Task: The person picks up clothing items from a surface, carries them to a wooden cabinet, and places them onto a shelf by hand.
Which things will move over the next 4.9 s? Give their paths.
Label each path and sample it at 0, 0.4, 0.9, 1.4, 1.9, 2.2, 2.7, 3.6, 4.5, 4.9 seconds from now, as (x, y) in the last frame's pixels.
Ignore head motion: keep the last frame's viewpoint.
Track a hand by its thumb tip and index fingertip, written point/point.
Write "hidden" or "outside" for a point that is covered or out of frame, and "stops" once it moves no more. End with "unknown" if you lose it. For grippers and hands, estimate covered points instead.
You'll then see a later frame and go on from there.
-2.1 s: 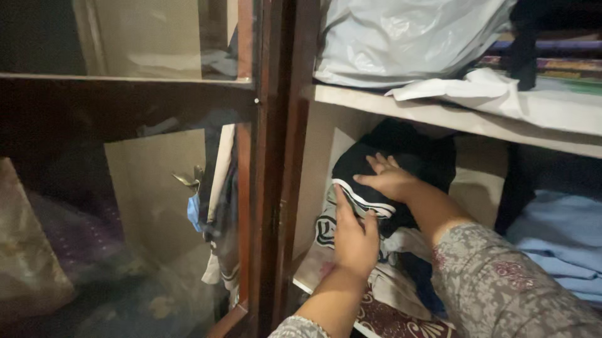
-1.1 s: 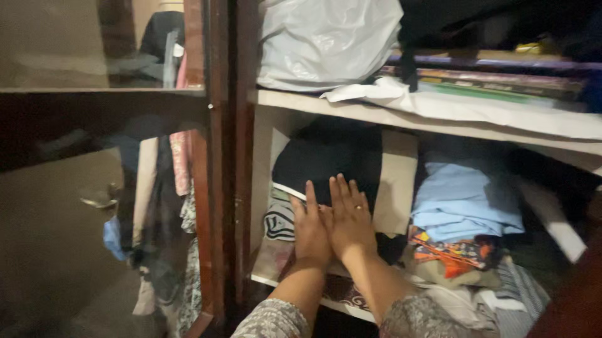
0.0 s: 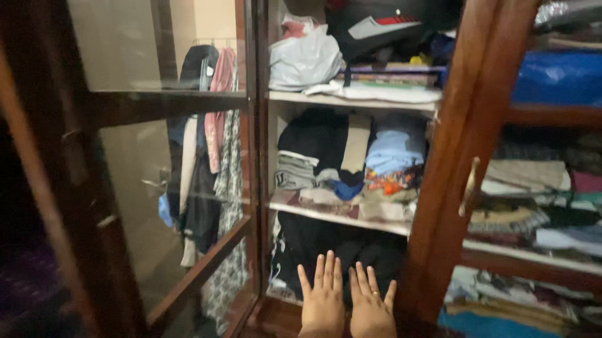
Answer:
left hand: (339, 292)/(335, 258) (337, 325)/(336, 283) outside/(257, 336) outside outside outside unknown
right hand: (357, 300)/(353, 266) outside/(346, 302) outside outside outside outside unknown

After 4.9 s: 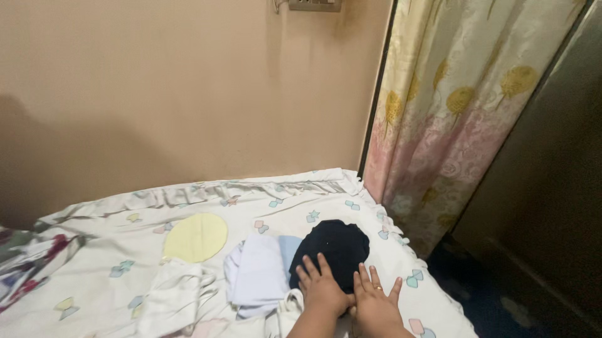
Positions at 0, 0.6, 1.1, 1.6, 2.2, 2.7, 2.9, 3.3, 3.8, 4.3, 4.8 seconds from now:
folded black garment: (332, 252) (324, 258) (323, 262) (344, 273) (384, 309) outside outside outside outside outside hidden
left hand: (357, 298)/(315, 254) (343, 294)/(309, 264) (311, 271)/(298, 268) (331, 290)/(324, 271) (364, 302)/(352, 277) outside outside outside outside outside unknown
right hand: (355, 313)/(359, 274) (330, 261)/(332, 229) (325, 266)/(322, 230) (346, 274)/(372, 257) (388, 302)/(429, 312) outside outside outside outside outside unknown

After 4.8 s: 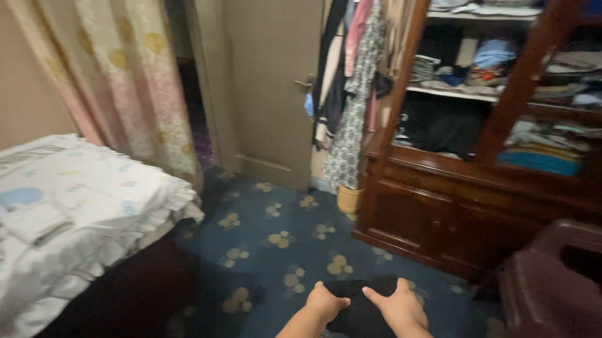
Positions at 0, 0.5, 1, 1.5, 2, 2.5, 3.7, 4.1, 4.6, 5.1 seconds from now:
folded black garment: (361, 305) outside (439, 296) (441, 239) (458, 209) (453, 133) (470, 77) (466, 66) (465, 50) (461, 65)
left hand: (349, 302)/(323, 288) outside/(393, 318) (424, 303)/(404, 286) (427, 245)/(406, 235) (447, 214)/(425, 207) (440, 135)/(430, 137) (458, 82)/(461, 83) (455, 70)/(455, 70) (465, 38)/(468, 43) (466, 44)/(467, 35)
right hand: (365, 291)/(404, 283) (448, 334)/(494, 334) (449, 299)/(489, 307) (446, 243)/(481, 248) (463, 209)/(489, 213) (455, 126)/(474, 122) (462, 73)/(471, 54) (472, 60)/(479, 56) (469, 39)/(465, 48) (466, 44)/(468, 40)

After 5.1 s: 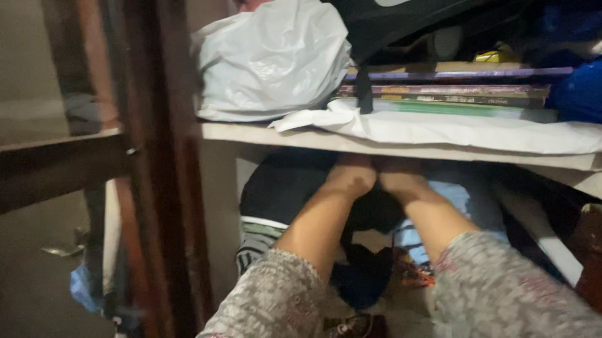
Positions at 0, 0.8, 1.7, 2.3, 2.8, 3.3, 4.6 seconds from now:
folded black garment: (369, 202) (373, 206) (369, 207) (337, 166) stops
left hand: (370, 157)/(369, 136) (368, 177)/(361, 175) (380, 199)/(362, 180) (334, 223)/(322, 185) outside outside unknown
right hand: (372, 155)/(376, 143) (372, 162)/(385, 147) (378, 201)/(383, 184) (370, 264)/(383, 221) outside outside unknown

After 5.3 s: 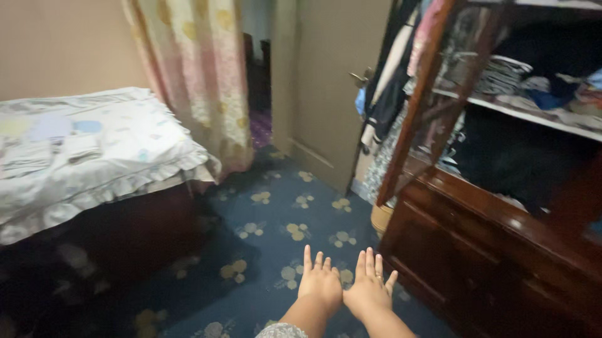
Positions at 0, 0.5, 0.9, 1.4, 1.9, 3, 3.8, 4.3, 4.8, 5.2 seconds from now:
folded pale lavender garment: (50, 128) (50, 128) (50, 128) (50, 128) (50, 128) (72, 134) (91, 121) (136, 157) (126, 170) (111, 193)
left hand: (336, 284)/(332, 267) (219, 274)/(216, 257) (110, 291)/(105, 281) (93, 260)/(85, 253) (108, 211)/(99, 208) (84, 148)/(62, 152) (96, 128)/(113, 126) (114, 154)/(119, 164) (101, 166)/(104, 176) (91, 186)/(96, 195)
right hand: (340, 287)/(365, 252) (216, 270)/(245, 231) (100, 290)/(128, 245) (83, 254)/(107, 219) (100, 204)/(115, 180) (98, 167)/(110, 150) (117, 117)/(131, 125) (166, 147)/(174, 158) (156, 158)/(159, 168) (155, 181)/(158, 192)

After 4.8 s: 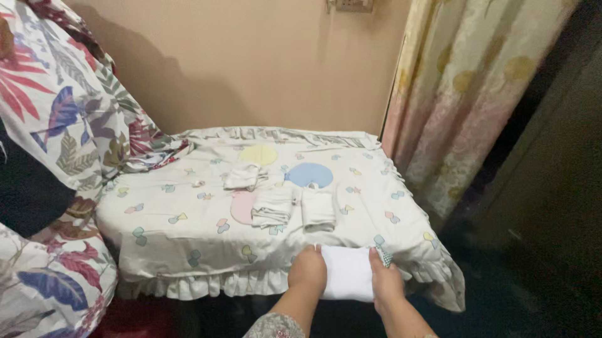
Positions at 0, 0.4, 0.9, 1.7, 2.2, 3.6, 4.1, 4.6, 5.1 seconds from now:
folded pale lavender garment: (346, 273) (334, 316) outside hidden hidden hidden hidden hidden hidden
left hand: (317, 248)/(313, 257) (303, 280)/(302, 287) outside outside unknown
right hand: (374, 251)/(368, 259) (369, 293)/(364, 302) outside unknown

